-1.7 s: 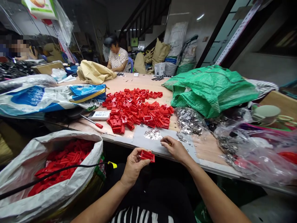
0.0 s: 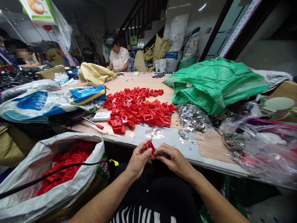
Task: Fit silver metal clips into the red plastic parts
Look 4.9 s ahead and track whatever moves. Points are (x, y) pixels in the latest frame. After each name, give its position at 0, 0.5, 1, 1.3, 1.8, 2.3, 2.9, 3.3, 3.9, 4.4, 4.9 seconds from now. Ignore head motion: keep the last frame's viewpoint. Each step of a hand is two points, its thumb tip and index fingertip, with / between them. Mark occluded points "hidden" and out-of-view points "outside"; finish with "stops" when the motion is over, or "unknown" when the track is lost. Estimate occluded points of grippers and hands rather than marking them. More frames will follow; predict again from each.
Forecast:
red plastic part: (151, 149) (153, 147) (155, 145) (155, 145) (155, 145) (155, 146) (156, 145) (153, 144) (153, 150) (152, 152) (139, 149)
small silver metal clip: (155, 153) (162, 145) (161, 150) (160, 150) hidden hidden hidden hidden hidden hidden hidden
left hand: (152, 149)/(151, 139) (157, 150)/(155, 140) (159, 150)/(160, 142) (158, 150)/(160, 143) (159, 150)/(160, 143) (159, 151)/(160, 144) (159, 151)/(161, 141) (160, 148)/(157, 141) (149, 143)/(155, 145) (148, 145)/(152, 148) (130, 145)/(138, 145)
right hand: (157, 156)/(154, 156) (166, 148)/(160, 146) (165, 150)/(161, 150) (164, 151)/(160, 150) (163, 150)/(159, 151) (165, 152)/(161, 151) (163, 151)/(160, 152) (166, 150)/(162, 148) (160, 155)/(154, 144) (159, 151)/(153, 152) (141, 150)/(144, 153)

